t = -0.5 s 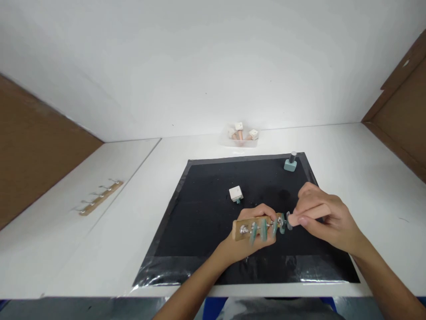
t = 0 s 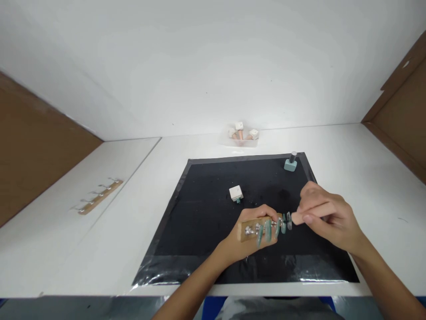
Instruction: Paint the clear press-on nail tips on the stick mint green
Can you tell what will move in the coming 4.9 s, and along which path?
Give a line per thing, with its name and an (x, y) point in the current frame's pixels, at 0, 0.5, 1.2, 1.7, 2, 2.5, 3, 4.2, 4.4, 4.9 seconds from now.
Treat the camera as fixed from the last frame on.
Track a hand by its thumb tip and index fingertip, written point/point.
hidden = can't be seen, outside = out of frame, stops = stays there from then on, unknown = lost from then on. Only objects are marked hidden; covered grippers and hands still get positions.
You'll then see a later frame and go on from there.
wooden nail tip holder with green tips: (263, 228) (264, 227) (264, 224) (263, 222) (263, 221) (264, 221) (265, 221) (262, 217) stops
left hand: (278, 237)/(275, 227) (278, 238)/(276, 228) (281, 245)/(273, 231) (284, 235)/(272, 229) (286, 235)/(272, 228) (286, 237)/(272, 229) (288, 238)/(274, 229) (286, 224)/(272, 222) stops
right hand: (297, 214)/(298, 226) (295, 208)/(296, 221) (304, 212)/(303, 225) (307, 216)/(303, 230) (302, 220)/(300, 233) (305, 218)/(303, 233) (303, 213)/(301, 225) (301, 212)/(300, 228) (297, 210)/(299, 224) (298, 207)/(299, 222)

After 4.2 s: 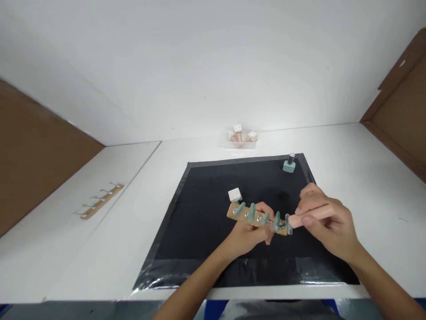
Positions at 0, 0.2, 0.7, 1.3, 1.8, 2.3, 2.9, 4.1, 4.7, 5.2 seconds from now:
wooden nail tip holder with green tips: (259, 220) (258, 219) (258, 219) (259, 219) (255, 210) (254, 234) (278, 234) (264, 303) stops
pink-handled nail polish brush: (310, 216) (306, 211) (305, 210) (308, 214) (301, 192) (295, 214) (310, 230) hidden (296, 295) (269, 241)
white square nail polish bottle: (234, 195) (234, 195) (234, 195) (234, 195) (234, 195) (234, 195) (236, 199) (227, 200) (236, 193) (244, 194)
left hand: (282, 227)/(269, 224) (279, 226)/(269, 223) (282, 228)/(269, 223) (282, 229)/(270, 223) (269, 213)/(265, 206) (271, 247)/(267, 224) (221, 213)/(229, 197) (197, 238)/(240, 181) (222, 219)/(240, 168) (242, 212)/(251, 171)
right hand: (297, 215)/(296, 231) (293, 212)/(295, 227) (294, 209)/(294, 225) (294, 213)/(295, 227) (290, 195)/(285, 192) (280, 239)/(287, 222) (300, 240)/(300, 237) unknown

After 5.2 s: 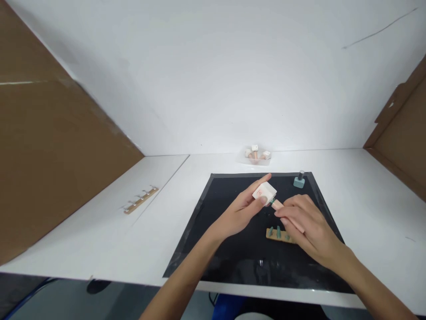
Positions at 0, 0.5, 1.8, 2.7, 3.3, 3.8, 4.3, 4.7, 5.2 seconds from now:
pink-handled nail polish brush: (287, 215) (288, 203) (314, 212) (297, 225) (300, 228) (293, 229) (304, 210) (314, 218) (341, 221)
white square nail polish bottle: (265, 194) (262, 191) (263, 209) (272, 214) (268, 223) (264, 224) (250, 209) (254, 217) (253, 218)
left hand: (270, 196)/(273, 175) (264, 190)/(267, 171) (266, 206)/(269, 202) (281, 205)/(273, 218) (274, 218)/(272, 217) (273, 215)/(267, 219) (254, 212)/(249, 205) (253, 221)/(254, 213) (266, 243)/(278, 216)
right hand: (285, 216)/(276, 222) (287, 197)/(279, 203) (314, 206)/(307, 212) (298, 230)/(282, 236) (288, 226)/(286, 232) (278, 228)/(288, 241) (307, 202)/(308, 220) (313, 215)/(305, 220) (337, 219)/(329, 222)

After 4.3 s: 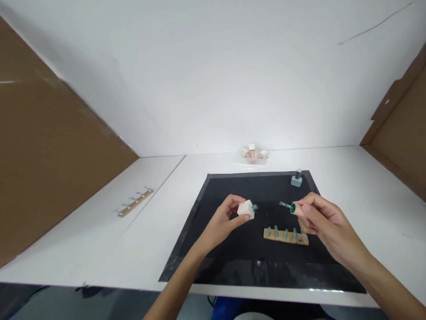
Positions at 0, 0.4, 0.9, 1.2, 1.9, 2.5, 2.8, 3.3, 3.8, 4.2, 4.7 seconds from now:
wooden nail tip holder with green tips: (286, 236) (286, 236) (286, 236) (287, 235) (269, 214) (248, 189) (248, 186) (242, 186) (240, 184) (240, 186) (245, 189)
pink-handled nail polish brush: (300, 211) (310, 219) (337, 220) (334, 221) (317, 211) (309, 180) (295, 186) (279, 195) (279, 201) (283, 201) (291, 203)
white square nail polish bottle: (246, 210) (251, 218) (250, 219) (249, 220) (246, 222) hidden hidden hidden hidden hidden hidden
left hand: (250, 214)/(245, 206) (250, 222)/(251, 214) (263, 244)/(274, 216) (266, 239)/(276, 213) (288, 230)/(284, 216) (273, 202)/(267, 200) (271, 206)/(265, 207) (265, 205)/(260, 208) (264, 205)/(260, 210) (263, 207)/(261, 211) (270, 213)/(265, 215)
right hand: (302, 202)/(304, 220) (308, 216)/(300, 221) (333, 218)/(326, 221) (322, 228)/(322, 227) (292, 228)/(314, 223) (300, 184)/(298, 185) (301, 173)/(286, 181) (281, 193)/(275, 196) (280, 207)/(270, 198) (284, 206)/(277, 203) (286, 209)/(278, 203)

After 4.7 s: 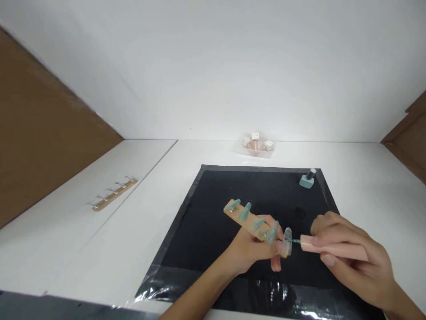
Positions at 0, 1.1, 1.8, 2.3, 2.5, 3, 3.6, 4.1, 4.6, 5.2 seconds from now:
wooden nail tip holder with green tips: (258, 228) (264, 233) (262, 226) (257, 216) (256, 216) (255, 216) (256, 218) (259, 220) (260, 221) (259, 226)
pink-handled nail polish brush: (329, 247) (328, 228) (323, 229) (312, 218) (307, 220) (307, 226) (309, 230) (311, 234) (317, 235) (323, 236)
left hand: (288, 250)/(277, 243) (296, 267)/(284, 251) (290, 253)/(282, 244) (288, 233)/(277, 228) (287, 233)/(276, 228) (287, 233)/(276, 229) (283, 239)/(276, 232) (280, 244)/(277, 235) (281, 248)/(280, 237) (282, 255)/(280, 239)
right hand: (317, 251)/(309, 247) (321, 235)/(316, 243) (313, 230)/(309, 241) (313, 213)/(302, 217) (306, 216)/(296, 220) (302, 227)/(293, 225) (302, 229)/(295, 233) (304, 238)/(292, 237) (310, 238)/(299, 246) (316, 234)/(314, 243)

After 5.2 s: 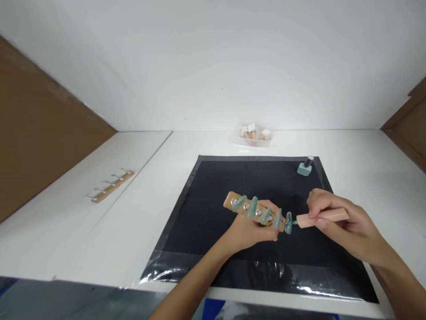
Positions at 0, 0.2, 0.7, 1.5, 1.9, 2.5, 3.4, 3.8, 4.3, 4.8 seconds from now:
wooden nail tip holder with green tips: (257, 212) (257, 214) (262, 220) (266, 217) (267, 218) (266, 217) (265, 215) (264, 213) (256, 210) (251, 207)
pink-handled nail polish brush: (320, 218) (326, 214) (321, 211) (314, 219) (314, 211) (311, 217) (311, 217) (313, 210) (326, 201) (302, 210)
left hand: (280, 238)/(277, 223) (279, 238)/(279, 229) (281, 240)/(281, 234) (282, 239)/(273, 236) (283, 238)/(280, 233) (281, 238)/(277, 237) (281, 235)/(274, 233) (282, 235)/(280, 228) (288, 235)/(277, 224) (283, 222)/(272, 217)
right hand: (313, 216)/(311, 225) (315, 213)/(315, 221) (308, 210)/(312, 223) (303, 218)/(312, 233) (302, 212)/(309, 226) (299, 215)/(309, 229) (300, 218)/(311, 232) (301, 209)/(310, 226) (325, 199)/(316, 200) (295, 212)/(292, 208)

